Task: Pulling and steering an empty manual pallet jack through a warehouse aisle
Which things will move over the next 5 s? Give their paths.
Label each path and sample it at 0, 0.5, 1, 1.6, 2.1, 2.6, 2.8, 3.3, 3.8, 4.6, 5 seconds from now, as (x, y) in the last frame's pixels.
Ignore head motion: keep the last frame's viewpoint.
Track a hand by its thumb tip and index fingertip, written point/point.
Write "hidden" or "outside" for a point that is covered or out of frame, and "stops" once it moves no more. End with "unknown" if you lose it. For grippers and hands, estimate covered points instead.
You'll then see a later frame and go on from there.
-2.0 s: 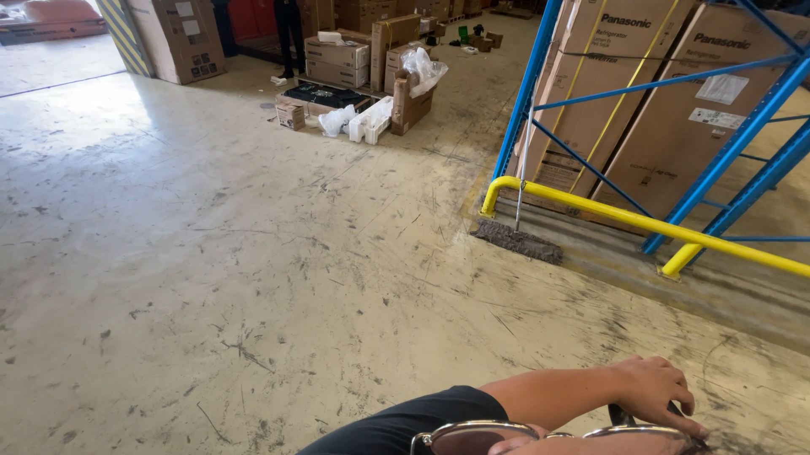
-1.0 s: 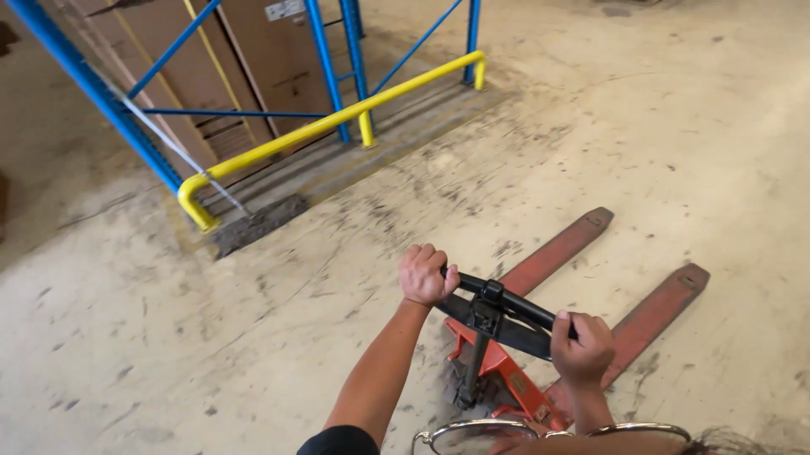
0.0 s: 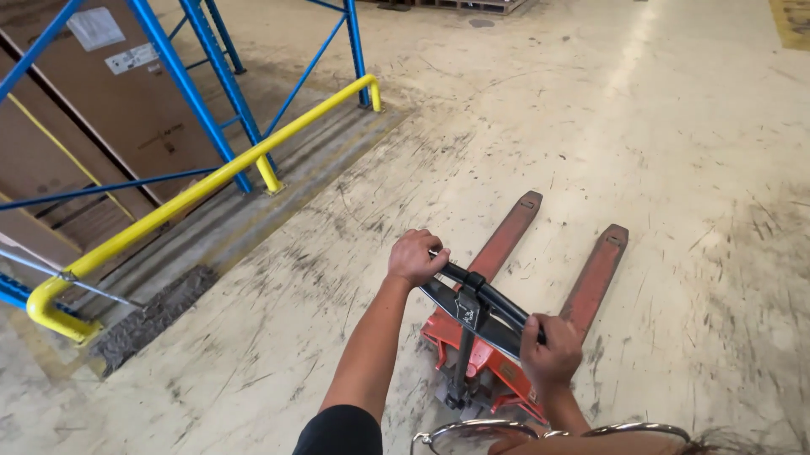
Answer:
red manual pallet jack with black handle: (500, 331) (566, 284) (599, 231) (655, 214) (749, 211) (767, 194) (788, 167) outside (791, 81) (728, 36) (702, 20)
left hand: (447, 251)/(439, 255) (489, 209)/(494, 209) (586, 176)/(590, 180) (736, 161)/(720, 174) outside outside outside outside (777, 49)/(764, 56) (715, 12)/(705, 20) (684, 0)/(677, 8)
right hand: (534, 320)/(529, 324) (555, 283)/(559, 274) (614, 254)/(629, 246) outside/(803, 248) outside outside outside outside outside (760, 17)/(749, 23) (723, 4)/(713, 9)

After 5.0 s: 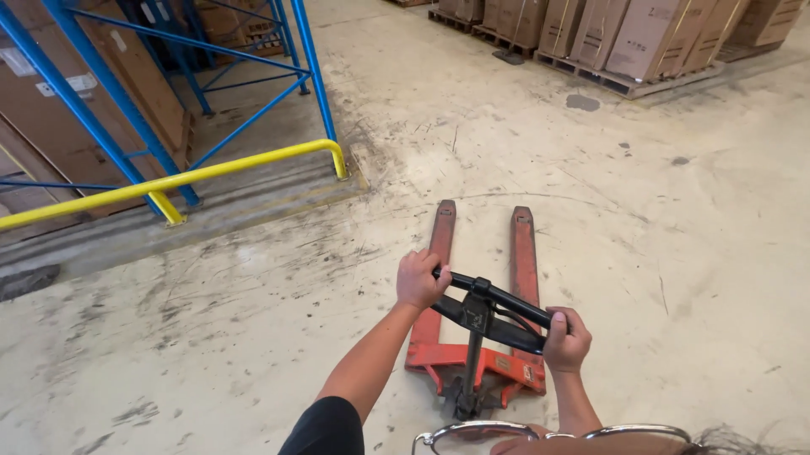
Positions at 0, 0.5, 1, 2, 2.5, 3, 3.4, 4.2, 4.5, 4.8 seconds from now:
red manual pallet jack with black handle: (478, 326) (518, 232) (518, 172) (523, 92) (514, 65) (508, 46) (496, 37) (479, 19) (470, 17) (457, 9)
left hand: (446, 268)/(436, 275) (499, 194)/(487, 200) (511, 139)/(498, 146) (520, 63)/(512, 78) (522, 35)/(513, 51) (512, 20)/(505, 34) (506, 12)/(500, 25) (481, 6)/(473, 9) (469, 8)/(466, 10) outside/(455, 1)
right hand: (562, 316)/(548, 312) (592, 211)/(582, 212) (584, 151)/(577, 154) (569, 76)/(563, 79) (561, 50)/(557, 53) (545, 33)/(541, 36) (537, 22)/(532, 25) (501, 6)/(497, 9) outside/(488, 3) outside

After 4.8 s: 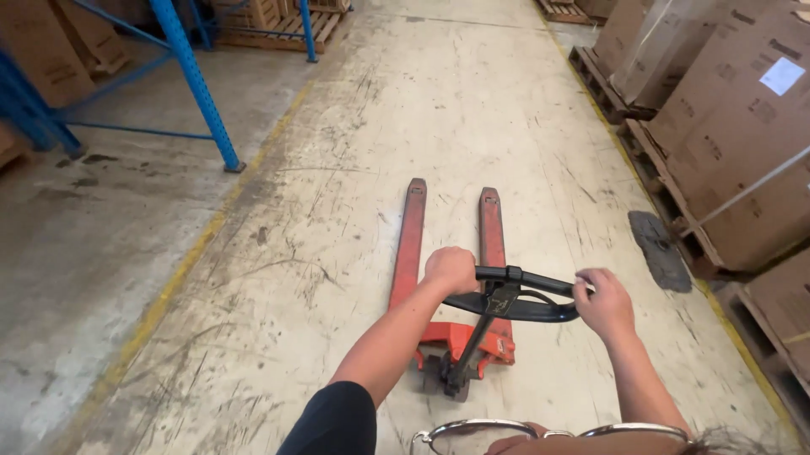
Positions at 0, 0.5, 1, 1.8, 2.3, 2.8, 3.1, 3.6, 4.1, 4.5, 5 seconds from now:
red manual pallet jack with black handle: (463, 308) (490, 182) (488, 112) (484, 45) (474, 22) (468, 2) outside outside outside outside outside
left hand: (472, 283)/(466, 280) (479, 161)/(475, 160) (481, 92)/(479, 94) (475, 33)/(472, 35) (472, 12)/(470, 13) outside outside outside outside outside outside
right hand: (577, 279)/(576, 276) (519, 158)/(531, 167) (515, 101)/(518, 98) (500, 36)/(501, 35) (494, 14)/(496, 14) outside outside outside outside outside outside

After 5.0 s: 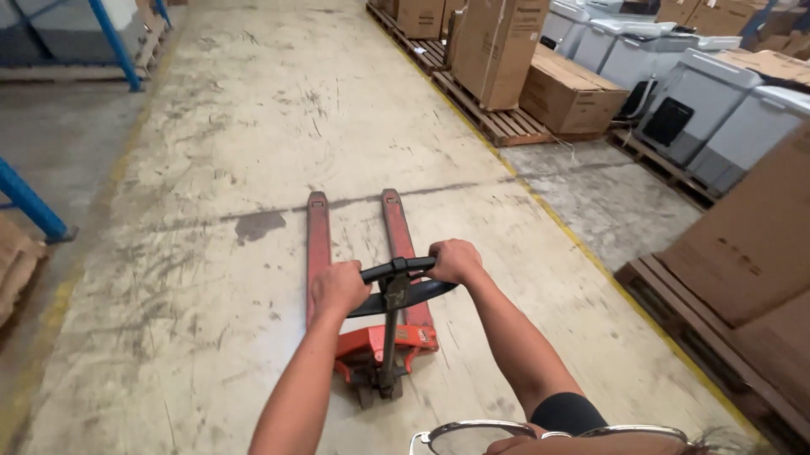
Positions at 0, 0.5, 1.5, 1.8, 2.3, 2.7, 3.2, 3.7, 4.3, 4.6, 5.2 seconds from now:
red manual pallet jack with black handle: (377, 306) (354, 191) (339, 83) (339, 68) (339, 48) (332, 30) (330, 14) (324, 2) outside outside outside
left hand: (370, 283)/(360, 278) (340, 174)/(333, 173) (333, 70)/(330, 71) (334, 57)/(330, 58) (334, 41)/(330, 42) (332, 23)/(329, 25) (327, 8)/(324, 8) outside outside outside outside
right hand: (428, 273)/(431, 260) (385, 173)/(388, 166) (365, 76)/(369, 74) (363, 61)/(366, 59) (356, 39)/(360, 38) (354, 26)/(357, 26) (347, 12)/(349, 11) outside outside outside outside

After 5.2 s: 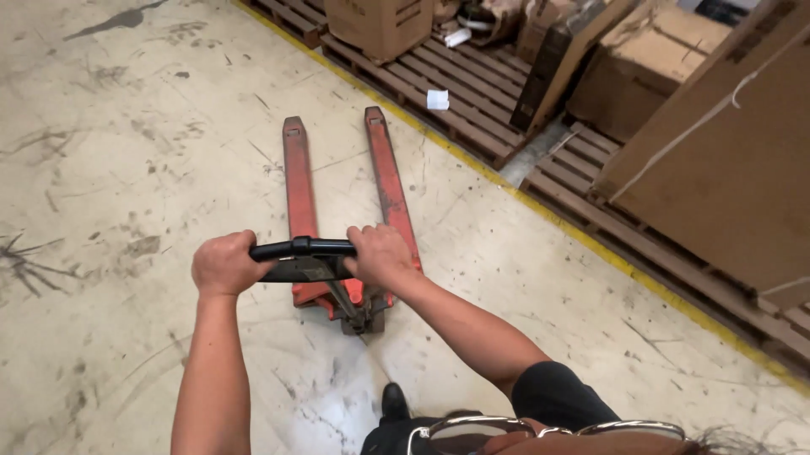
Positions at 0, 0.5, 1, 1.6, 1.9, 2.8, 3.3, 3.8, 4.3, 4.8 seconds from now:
red manual pallet jack with black handle: (344, 259) (320, 162) (298, 117) (273, 108) (265, 113) (164, 182) (79, 252) outside outside outside
left hand: (271, 259)/(249, 254) (290, 214)/(275, 212) (275, 178)/(266, 176) (220, 166)/(218, 166) (213, 163)/(215, 164) (127, 250)/(115, 244) (24, 325)/(26, 316) outside outside outside
right hand: (347, 259)/(359, 243) (356, 198)/(362, 192) (342, 164)/(347, 162) (291, 187)/(303, 182) (281, 182)/(297, 180) (182, 274)/(193, 277) (71, 376)/(75, 381) outside outside outside

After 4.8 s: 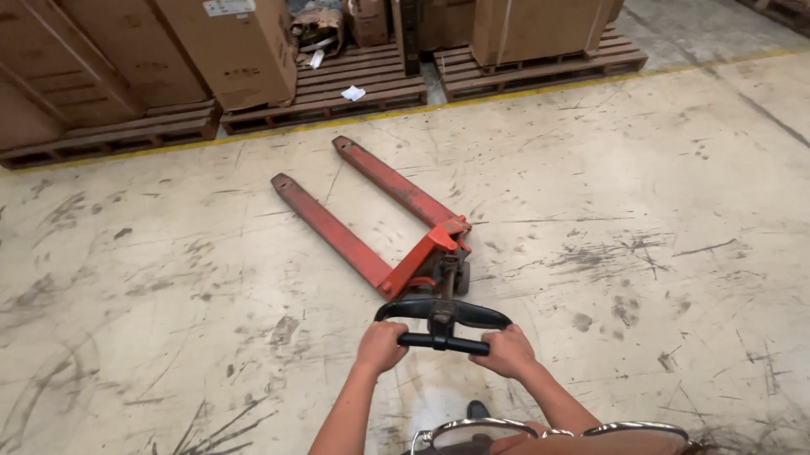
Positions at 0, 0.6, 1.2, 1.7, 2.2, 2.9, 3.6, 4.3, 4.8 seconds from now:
red manual pallet jack with black handle: (413, 253) (374, 297) (381, 321) (408, 318) (395, 297) (307, 267) (249, 193) (221, 137) (221, 115)
left hand: (400, 344)/(400, 342) (317, 401)/(316, 405) (339, 373)/(333, 365) (349, 349)/(350, 337) (388, 352)/(372, 347) (327, 285)/(308, 282) (226, 222)/(221, 222) (210, 164)/(203, 166) (205, 114)/(203, 114)
right hand: (469, 357)/(484, 357) (389, 449)/(413, 447) (427, 418)/(429, 387) (470, 325)/(460, 330) (458, 241)/(449, 250) (376, 189)/(369, 194) (282, 189)/(285, 192) (247, 136)/(249, 137) (250, 105)/(264, 96)

